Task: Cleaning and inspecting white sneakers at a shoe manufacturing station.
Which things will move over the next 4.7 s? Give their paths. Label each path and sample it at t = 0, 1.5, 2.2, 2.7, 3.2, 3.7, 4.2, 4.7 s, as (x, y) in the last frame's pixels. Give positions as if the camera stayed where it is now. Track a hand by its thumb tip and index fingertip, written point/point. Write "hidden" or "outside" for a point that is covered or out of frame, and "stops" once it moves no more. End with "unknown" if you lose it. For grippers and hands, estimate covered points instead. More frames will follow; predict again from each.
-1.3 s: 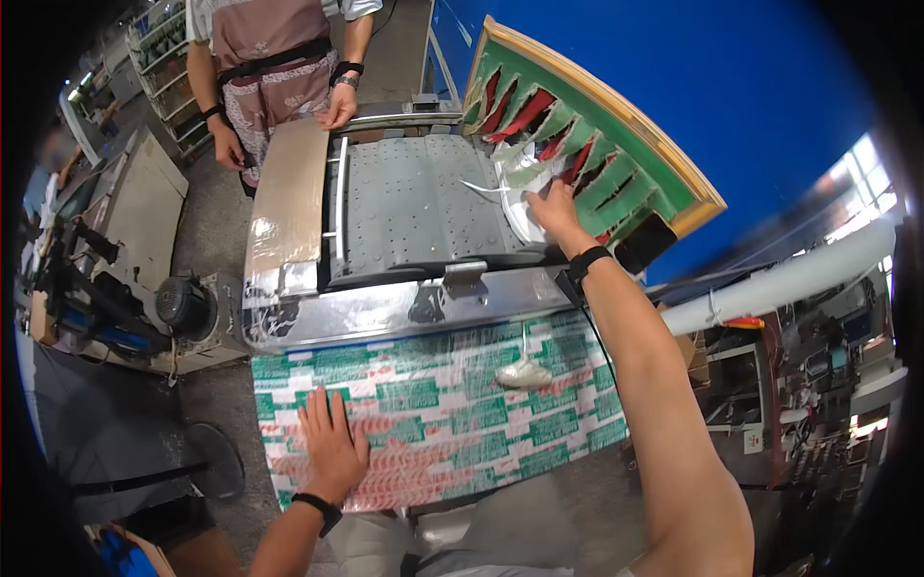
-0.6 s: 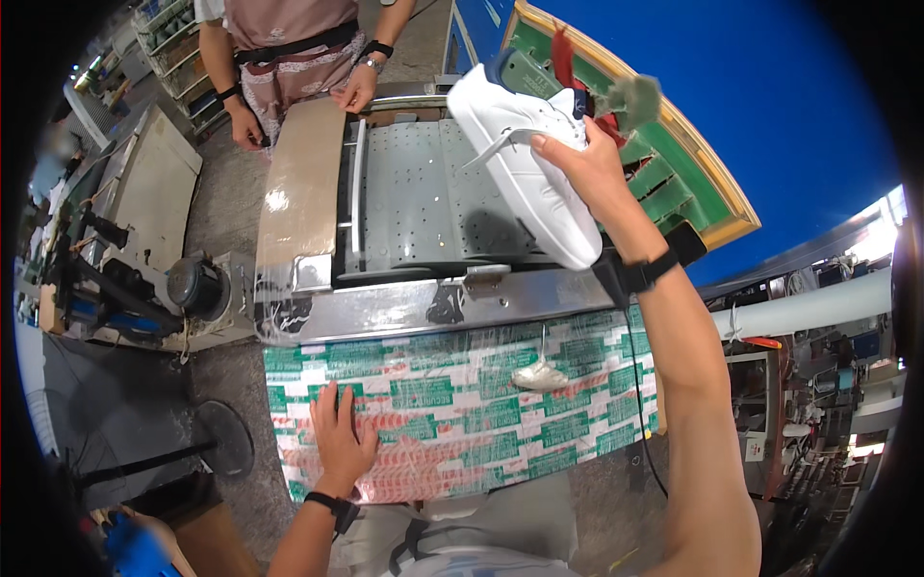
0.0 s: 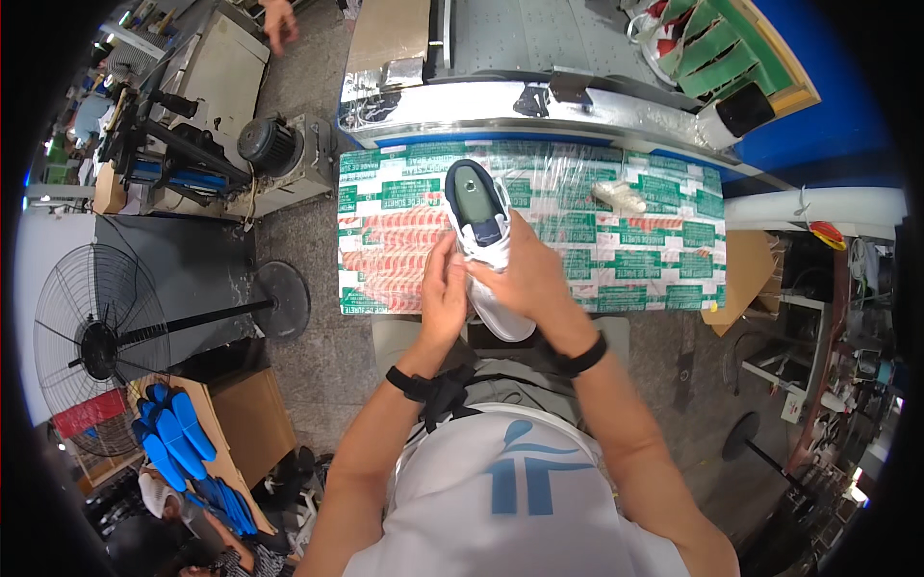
white sneaker with green last: (485, 245) (472, 269) (488, 257) (475, 265) (491, 258) (492, 261) (489, 263) (444, 250)
lace hook with taped handle: (618, 196) (496, 295) (552, 322) (589, 353) (533, 310) (506, 340) (511, 363) (486, 297)
left hand: (460, 259)/(450, 236) (498, 201)/(469, 155) (506, 196)/(459, 153) (466, 207)/(441, 160) (497, 196)/(458, 149) (506, 198)/(461, 149) (504, 199)/(460, 150) (412, 249)/(395, 234)
right hand: (482, 252)/(513, 208) (494, 305)/(495, 251) (536, 330)/(548, 265) (582, 365)/(572, 291) (524, 311)/(528, 248) (502, 342)/(505, 271) (510, 368)/(509, 302) (463, 302)/(471, 268)

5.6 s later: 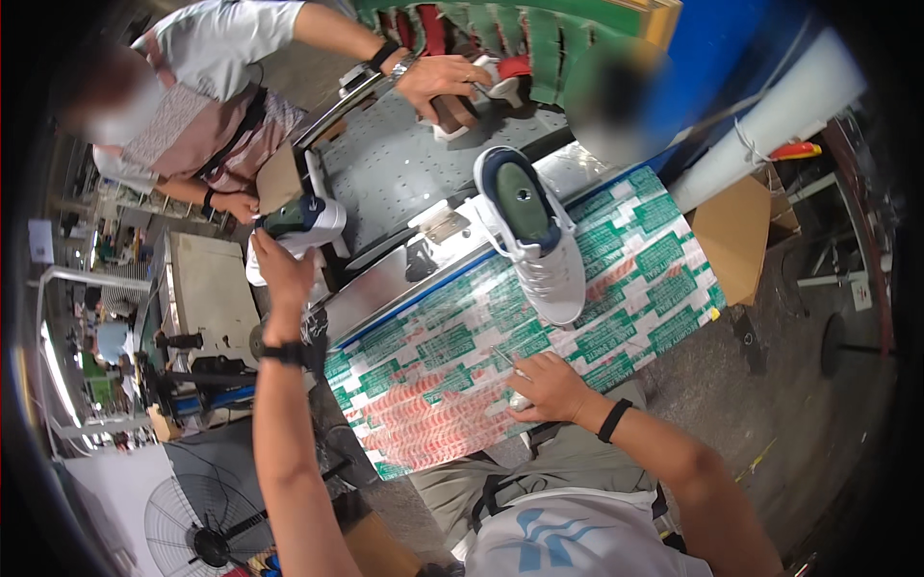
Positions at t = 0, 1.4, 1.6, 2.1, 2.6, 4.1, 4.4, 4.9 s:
white sneaker with green last: (296, 235) (282, 262) stops
white sneaker with green last: (531, 238) (466, 414) (467, 413) (449, 448) (456, 435) (459, 417) stops
lace hook with taped handle: (520, 397) (531, 396) (543, 401) (507, 442) (490, 442) (485, 472) (497, 458) (494, 464)
left hand: (319, 249)/(276, 222) (451, 407)/(443, 395) (459, 396)/(452, 396) (442, 376)/(424, 350) (462, 387)/(470, 357) (444, 389)/(452, 362) stops
right hand: (516, 408)/(518, 381) (515, 412)/(519, 372) (529, 414)/(530, 373) (500, 457)/(483, 404) (488, 447)/(462, 405) (475, 480)/(464, 429) (487, 468)/(469, 418) (485, 484)/(463, 435)

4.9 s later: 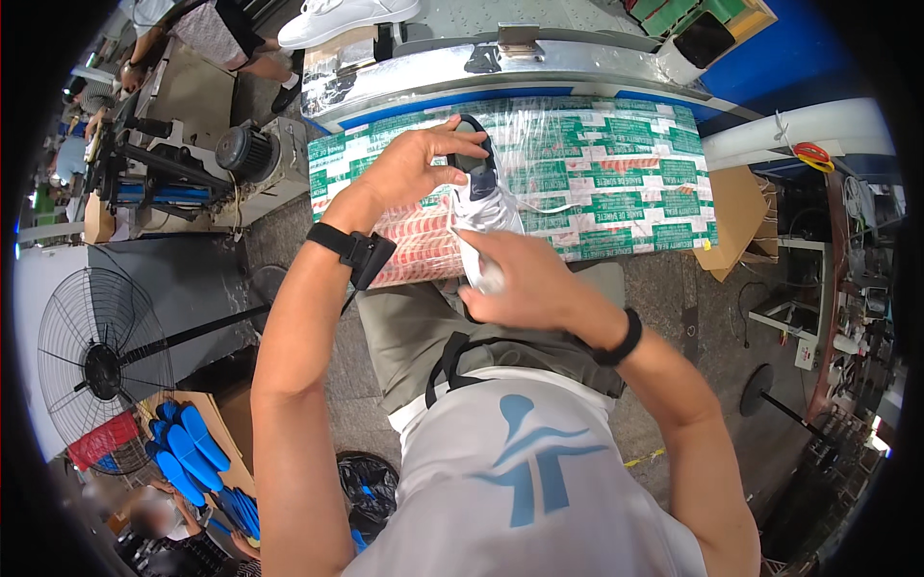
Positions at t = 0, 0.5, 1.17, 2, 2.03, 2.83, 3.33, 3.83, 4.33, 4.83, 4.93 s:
white sneaker with green last: (482, 205) (481, 205) (484, 214) (484, 218) (484, 219) (485, 210) (482, 215) (466, 211) (391, 146) outside outside
lace hook with taped handle: (489, 277) (483, 255) (539, 257) (528, 263) (527, 264) (506, 311) (491, 332) (495, 248) (578, 189) stops
left hand: (460, 183)/(485, 155) (465, 181)/(490, 155) (485, 193)/(496, 161) unknown
right hand: (472, 299)/(465, 233) (467, 273)/(473, 215) (511, 271)/(525, 207) (504, 274)/(516, 211) (503, 274)/(515, 211) (493, 315)/(493, 235) (479, 337)/(483, 259) (475, 262)/(498, 209) (562, 196)/(576, 159) (566, 196)/(574, 171) (567, 197)/(576, 172)

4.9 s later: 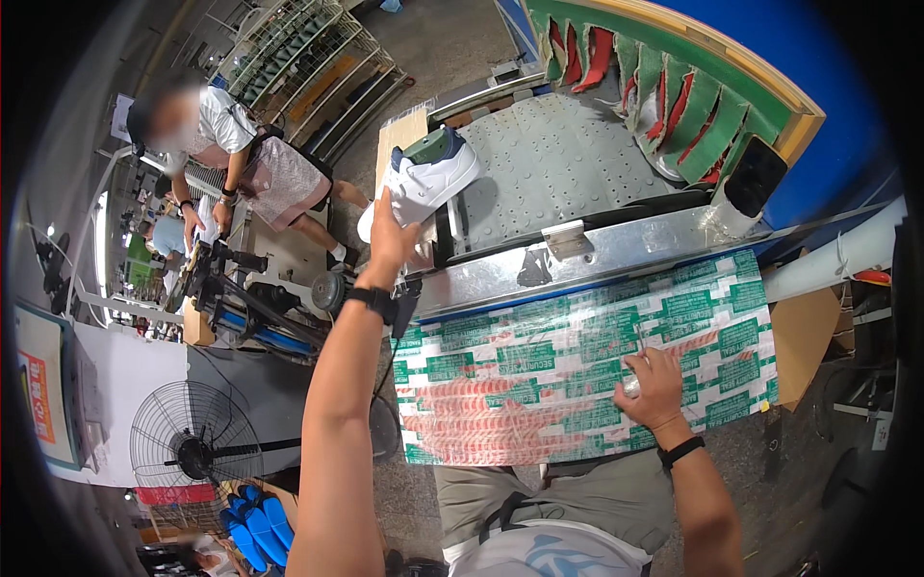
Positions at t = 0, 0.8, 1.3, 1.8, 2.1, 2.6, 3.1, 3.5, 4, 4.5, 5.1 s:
white sneaker with green last: (655, 130) (655, 130) (655, 130) (652, 133) (648, 137) (659, 206) (532, 394) (530, 391) (519, 399) (530, 390) (531, 397)
lace hook with taped handle: (632, 384) (629, 365) (644, 375) (644, 375) (644, 375) (644, 375) (644, 375) (636, 380) (512, 474) (475, 494) (538, 461)
left hand: (415, 221)/(391, 184) outside (469, 379)/(444, 350) (470, 388)/(444, 351) (471, 390)/(444, 355) (473, 376)/(447, 349) (480, 392)/(473, 367) (517, 439)/(507, 442) (477, 368)/(470, 327) (497, 394)/(495, 348) (512, 394)/(497, 350)
right hand: (623, 385)/(631, 361) (626, 365)/(641, 336) (635, 155)/(645, 138) (628, 125)/(661, 100) (616, 123)/(648, 101) (656, 195)/(621, 199) (532, 421)/(546, 371) (636, 384)/(642, 364) (509, 471)/(511, 429) (468, 507)/(468, 468) (536, 460)/(534, 414)

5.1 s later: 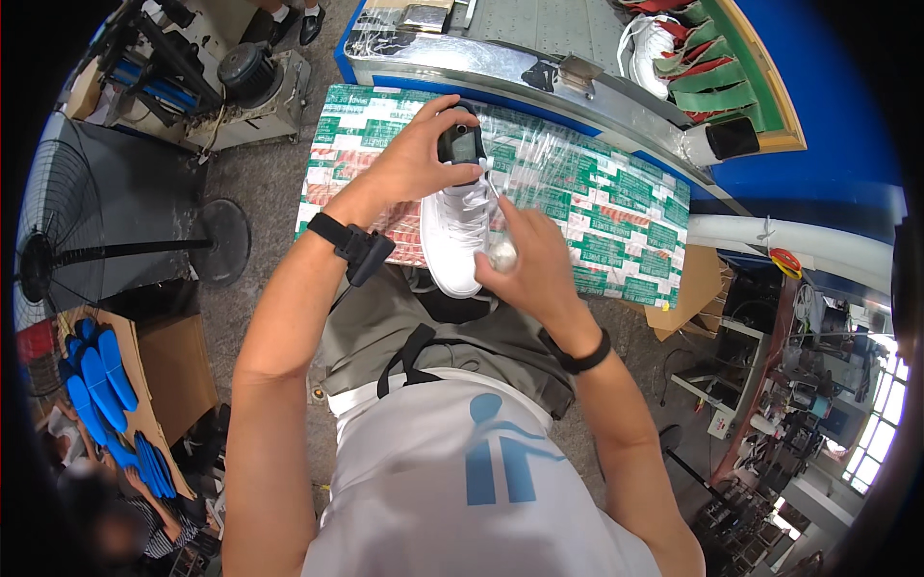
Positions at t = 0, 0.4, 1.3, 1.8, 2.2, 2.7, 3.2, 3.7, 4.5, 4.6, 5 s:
lace hook with taped handle: (501, 251) (515, 246) (554, 328) (466, 272) (488, 297) (465, 266) (477, 265) (517, 276) (462, 261) (466, 260) (475, 286)
right hand: (482, 258)/(502, 199) (495, 258)/(513, 200) (535, 330)/(539, 267) (451, 276)/(461, 212) (456, 310)/(466, 245) (449, 272)/(461, 209) (458, 273)/(472, 227) (486, 287)/(487, 234) (440, 271)/(452, 211) (452, 277)/(457, 216) (458, 287)/(478, 221)

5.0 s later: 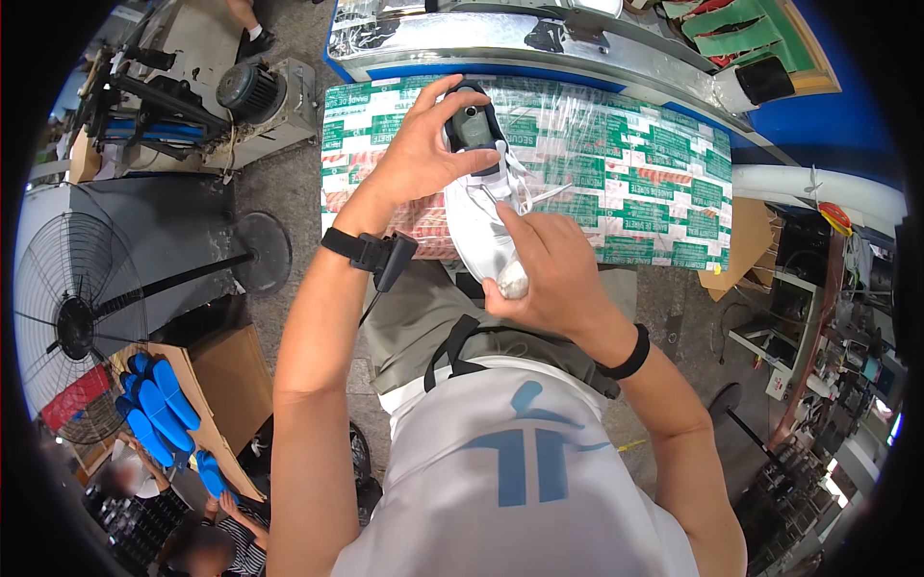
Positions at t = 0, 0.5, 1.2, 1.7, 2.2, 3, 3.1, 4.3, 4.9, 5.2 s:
white sneaker with green last: (481, 182) (484, 177) (486, 187) (459, 180) (384, 122) outside outside hidden hidden hidden
white sneaker with green last: (595, 6) (595, 6) (595, 6) (595, 6) (595, 6) outside outside (467, 201) (451, 202) (466, 193)
lace hook with taped handle: (511, 280) (489, 256) (552, 260) (488, 233) (596, 171) (587, 183) (587, 183) (510, 263) (484, 225) (438, 348)
left hand: (492, 157)/(490, 100) (496, 156)/(493, 98) (488, 157)/(485, 97) (427, 164)/(399, 113) (375, 125)/(352, 106) outside outside (363, 152)/(326, 148) (448, 152)/(401, 74) (447, 150)/(409, 70)
right hand: (495, 278)/(506, 207) (471, 268)/(480, 203) (536, 265)/(536, 200) (474, 236)/(494, 188) (576, 171)/(591, 143) (573, 179)/(588, 159) (574, 179)/(588, 160) (497, 265)/(509, 186) (453, 250)/(459, 191) (427, 354)/(412, 290)

